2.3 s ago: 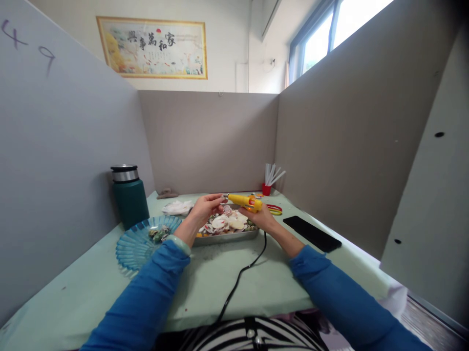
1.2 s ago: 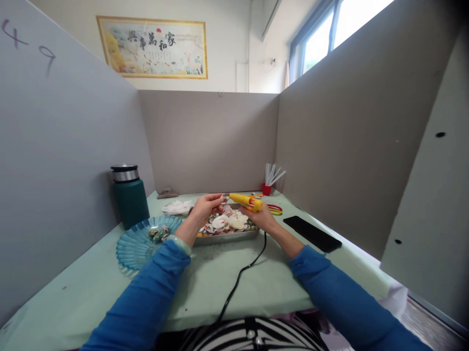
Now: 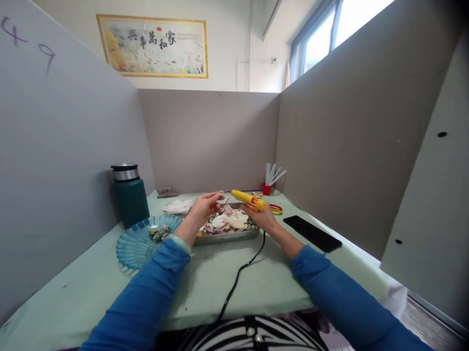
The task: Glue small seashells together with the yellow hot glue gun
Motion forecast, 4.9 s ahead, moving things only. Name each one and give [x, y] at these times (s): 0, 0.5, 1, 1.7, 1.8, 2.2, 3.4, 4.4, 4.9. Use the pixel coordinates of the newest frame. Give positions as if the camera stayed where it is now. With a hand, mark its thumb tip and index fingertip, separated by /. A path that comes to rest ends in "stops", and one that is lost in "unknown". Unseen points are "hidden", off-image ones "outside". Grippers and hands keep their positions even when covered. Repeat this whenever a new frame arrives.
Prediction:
yellow hot glue gun: [249, 200] [249, 200] [249, 200] [247, 202] [247, 202] [248, 201] [248, 200] [244, 206] [242, 208]

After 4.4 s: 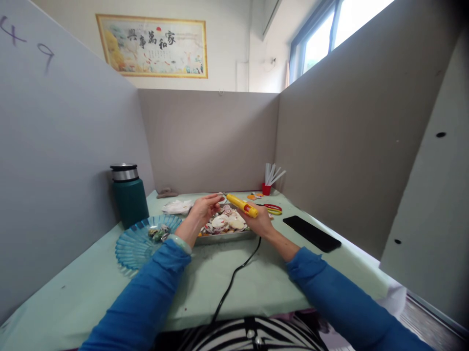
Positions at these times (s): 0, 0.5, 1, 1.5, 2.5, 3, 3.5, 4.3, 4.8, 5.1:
small pale seashell piece: [222, 197] [222, 196] [223, 196] [223, 196] [218, 193] [164, 213] hidden hidden hidden hidden
left hand: [222, 198]/[221, 195] [223, 198]/[223, 195] [224, 198]/[222, 195] [224, 198]/[223, 196] [220, 194]/[219, 195] [164, 220]/[161, 216] [157, 217]/[152, 216] [203, 215]/[205, 213] [204, 214]/[206, 209] [203, 220]/[205, 215]

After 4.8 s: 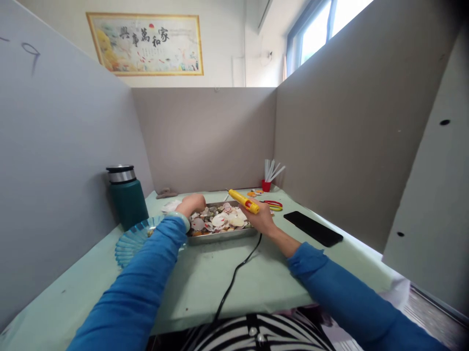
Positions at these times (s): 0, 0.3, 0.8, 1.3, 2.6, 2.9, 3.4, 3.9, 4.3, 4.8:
orange scallop shell: [196, 233] [196, 233] [196, 233] [196, 233] [196, 233] [196, 233] [196, 233] [196, 225] [195, 218] [206, 213]
left hand: [204, 213]/[205, 207] [202, 219]/[205, 214] [202, 220]/[206, 217] [206, 219]/[211, 214] [196, 213]/[199, 211] [196, 233]/[204, 229] [199, 231]/[209, 224] [198, 229]/[206, 226] [197, 215]/[200, 214] [205, 207]/[207, 206]

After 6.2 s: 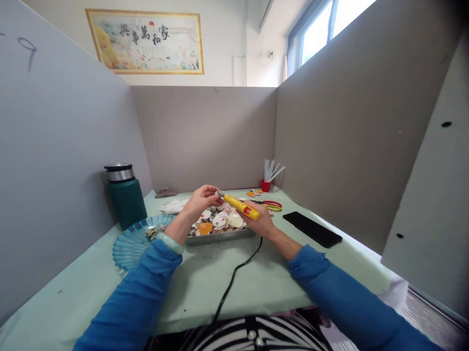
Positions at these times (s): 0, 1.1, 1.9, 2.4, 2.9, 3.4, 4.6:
yellow hot glue gun: [242, 207] [243, 205] [248, 200] [248, 200] [242, 207] [244, 206] [246, 198]

